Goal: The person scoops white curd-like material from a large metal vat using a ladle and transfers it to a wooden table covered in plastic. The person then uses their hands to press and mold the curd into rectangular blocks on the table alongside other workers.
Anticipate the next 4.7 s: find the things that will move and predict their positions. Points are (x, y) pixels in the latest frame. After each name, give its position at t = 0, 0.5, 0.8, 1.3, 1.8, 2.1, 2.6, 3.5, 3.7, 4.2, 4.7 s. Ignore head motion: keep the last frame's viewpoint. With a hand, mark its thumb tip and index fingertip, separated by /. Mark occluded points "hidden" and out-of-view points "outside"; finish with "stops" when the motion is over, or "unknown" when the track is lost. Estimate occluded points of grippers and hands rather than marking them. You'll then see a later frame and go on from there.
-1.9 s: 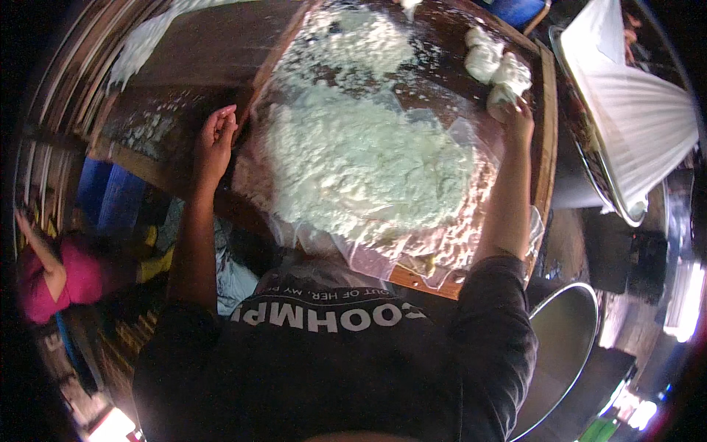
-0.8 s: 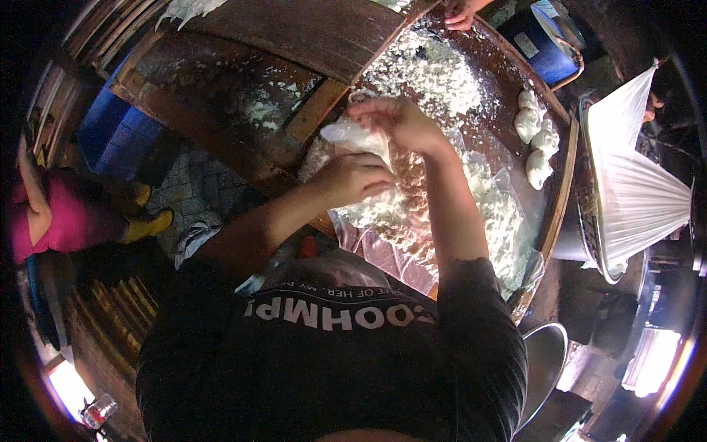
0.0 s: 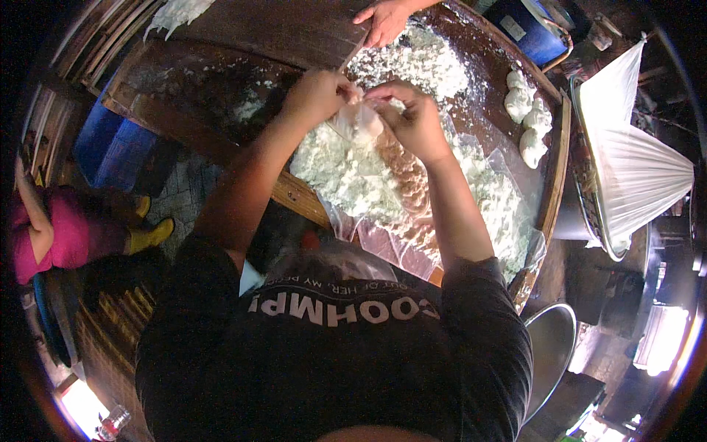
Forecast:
white cloth-wrapped curd bundle: (357, 122) (330, 145) (471, 75) (500, 74) stops
white cloth-wrapped curd bundle: hidden hidden (406, 148) (409, 162) (420, 169) (398, 125) (416, 158) (367, 135) (420, 94) (499, 94) (499, 94)
white cloth-wrapped curd bundle: hidden hidden hidden hidden hidden hidden hidden hidden (417, 172) (437, 180) (437, 180)
left hand: (349, 98)/(346, 91) (316, 102)/(314, 101) (354, 147)/(348, 132) (350, 144)/(339, 141) (405, 145)/(408, 136) (406, 165)/(403, 156) (401, 163)/(399, 158) (362, 109)/(354, 110) (347, 125)/(346, 122) (378, 148)/(371, 142) (385, 126)/(380, 128)
right hand: (374, 105)/(372, 97) (334, 129)/(334, 123) (476, 75)/(474, 75) (475, 140)/(475, 134) (452, 134)/(453, 130) (396, 112)/(393, 104) (425, 165)/(430, 149) (367, 128)/(371, 124) (431, 93)/(432, 92) (487, 166)/(490, 161) (476, 179)/(484, 176)

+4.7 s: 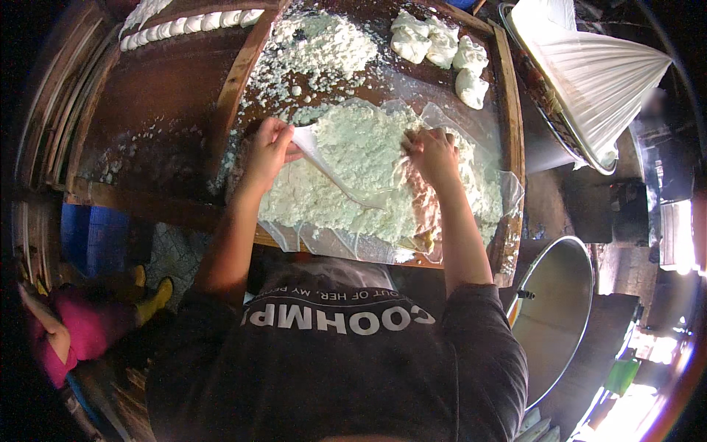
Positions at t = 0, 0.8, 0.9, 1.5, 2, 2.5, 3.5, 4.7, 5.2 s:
white cloth-wrapped curd bundle: (359, 160) (362, 159) (365, 162) (367, 159) (348, 123) (428, 66) (445, 72) stops
white cloth-wrapped curd bundle: hidden hidden hidden hidden hidden (394, 149) (404, 162) (426, 176) (397, 135)
left hand: (294, 128)/(291, 131) (363, 136)/(355, 125) (365, 150)/(359, 135) (362, 145)/(362, 134) (339, 123)/(323, 137) (348, 155)/(340, 146) (379, 135)/(374, 133) (403, 166)/(401, 156) (380, 117)/(365, 133)
right hand: (413, 141)/(421, 134) (363, 101)/(359, 99) (365, 100)/(362, 97) (393, 173)/(393, 165) (362, 97)/(357, 90) (437, 70)/(436, 67) (435, 146)/(431, 147) (429, 215)/(427, 207) (398, 109)/(401, 105)

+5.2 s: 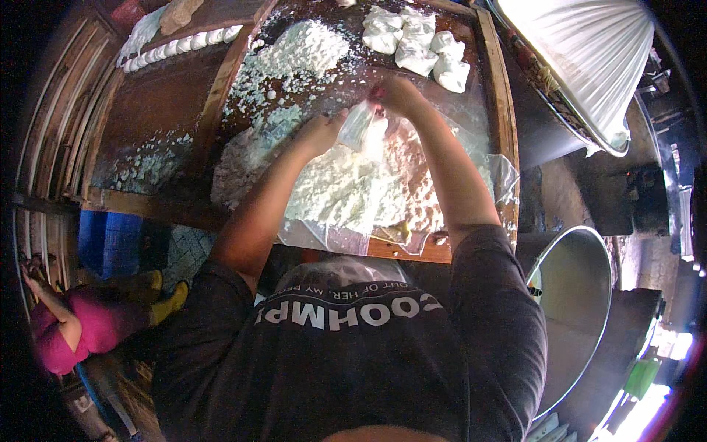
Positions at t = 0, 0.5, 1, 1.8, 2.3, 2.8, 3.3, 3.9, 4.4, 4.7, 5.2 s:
white cloth-wrapped curd bundle: (359, 125) (369, 57) (377, 58) stops
white cloth-wrapped curd bundle: (414, 149) (414, 149) (426, 153) (423, 147) (443, 147) (416, 137) (420, 80) stops
sheer white cloth with curd: (497, 186) (497, 186) hidden hidden hidden hidden hidden (473, 197) (467, 200) (463, 198) (459, 189)
left hand: (348, 111)/(340, 128) (324, 116)/(318, 121) (375, 148)/(366, 145) (412, 113)/(409, 100) (427, 134)/(426, 127) (397, 117)/(392, 136) (369, 134)/(370, 136) (488, 166)/(486, 154) (504, 171)/(501, 166) (486, 157)/(483, 152) (241, 168)/(238, 161)
right hand: (369, 101)/(373, 97) (378, 59)/(381, 54) (467, 132)/(471, 130) (415, 100)/(412, 91) (461, 139)/(462, 137) (412, 115)/(405, 110) (451, 78)/(452, 68) (479, 252)/(482, 245) (476, 240)/(479, 241) (482, 243)/(486, 238) (405, 217)/(407, 210)

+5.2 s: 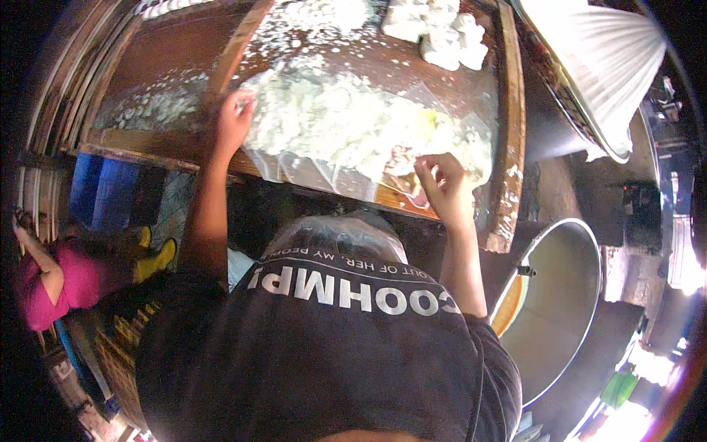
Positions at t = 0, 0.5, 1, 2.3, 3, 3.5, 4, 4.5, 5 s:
white cloth-wrapped curd bundle: (293, 122) (276, 116) (260, 120) (253, 100) (401, 46) stops
left hand: (256, 104)/(254, 97) (238, 130)/(229, 131) (235, 102)/(234, 102) (244, 100)/(244, 101) (211, 133)/(215, 127) (263, 132)/(256, 129) (336, 160)/(341, 152) (302, 89)/(293, 72) (307, 102)/(307, 87)
right hand: (418, 164)/(421, 159) (322, 105)/(324, 93) (286, 94)/(293, 93) (238, 72)/(242, 70) (404, 44)/(413, 41) (380, 114)/(385, 109) (360, 96)/(360, 95) (305, 57)/(306, 56) (318, 148)/(320, 137)

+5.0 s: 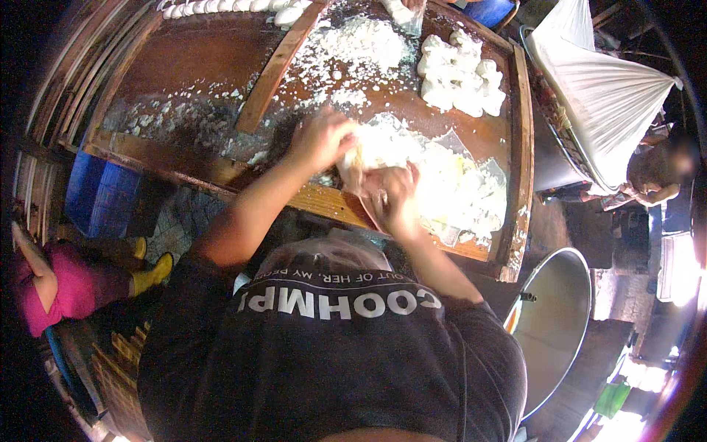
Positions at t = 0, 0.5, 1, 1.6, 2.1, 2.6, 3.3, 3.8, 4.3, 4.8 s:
white cloth-wrapped curd bundle: (353, 166) (336, 156) (486, 118) (492, 124) stops
white cloth-wrapped curd bundle: hidden (387, 164) (387, 164) (387, 164) (388, 169) (364, 166) (384, 176) (384, 179) (375, 156) (412, 85)
left hand: (355, 140)/(355, 125) (292, 138)/(284, 113) (242, 154)/(234, 132) (202, 204)/(200, 193) (336, 182)/(327, 180) (323, 154)/(313, 151) (381, 170)/(377, 157) (380, 179)/(381, 173) (357, 162)/(351, 166) (366, 158)/(381, 139)
right hand: (368, 190)/(371, 179) (336, 151)/(328, 140) (489, 114)/(502, 110) (293, 135)/(280, 129) (445, 151)/(447, 144) (401, 167)/(401, 166) (393, 128)/(391, 120) (401, 213)/(400, 204) (396, 125)/(392, 122) (417, 82)/(418, 80)

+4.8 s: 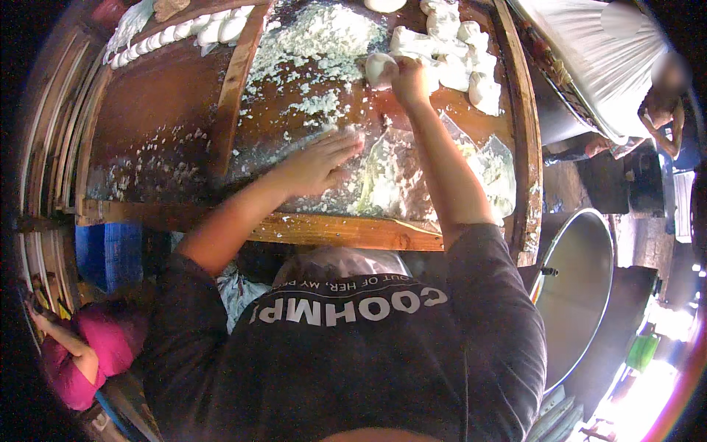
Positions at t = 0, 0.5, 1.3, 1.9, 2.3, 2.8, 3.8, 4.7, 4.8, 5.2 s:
yellow cloth with curd: (407, 177) (419, 179) (412, 183) (424, 189) (434, 207) (439, 194) (384, 86) stops
sheer white cloth with curd: hidden hidden (517, 226) (517, 226) (517, 226) (517, 226) (517, 226) (520, 219) (513, 218) (503, 215)
left hand: (349, 170)/(360, 145) (355, 195)/(343, 187) (364, 183)/(358, 182) (401, 166)/(394, 154) (422, 189)/(418, 183) (414, 172)/(408, 165) (338, 195)/(338, 190) (394, 183)/(386, 178) (393, 186)/(386, 179) (384, 189)/(373, 184)
right hand: (386, 65)/(387, 61) (494, 146)/(495, 142) (431, 154)/(429, 148) (395, 134)/(391, 129) (439, 229)/(441, 213) (455, 174)/(452, 168) (382, 80)/(385, 71) (515, 170)/(516, 163) (497, 172)/(499, 165) (483, 159)/(486, 151)

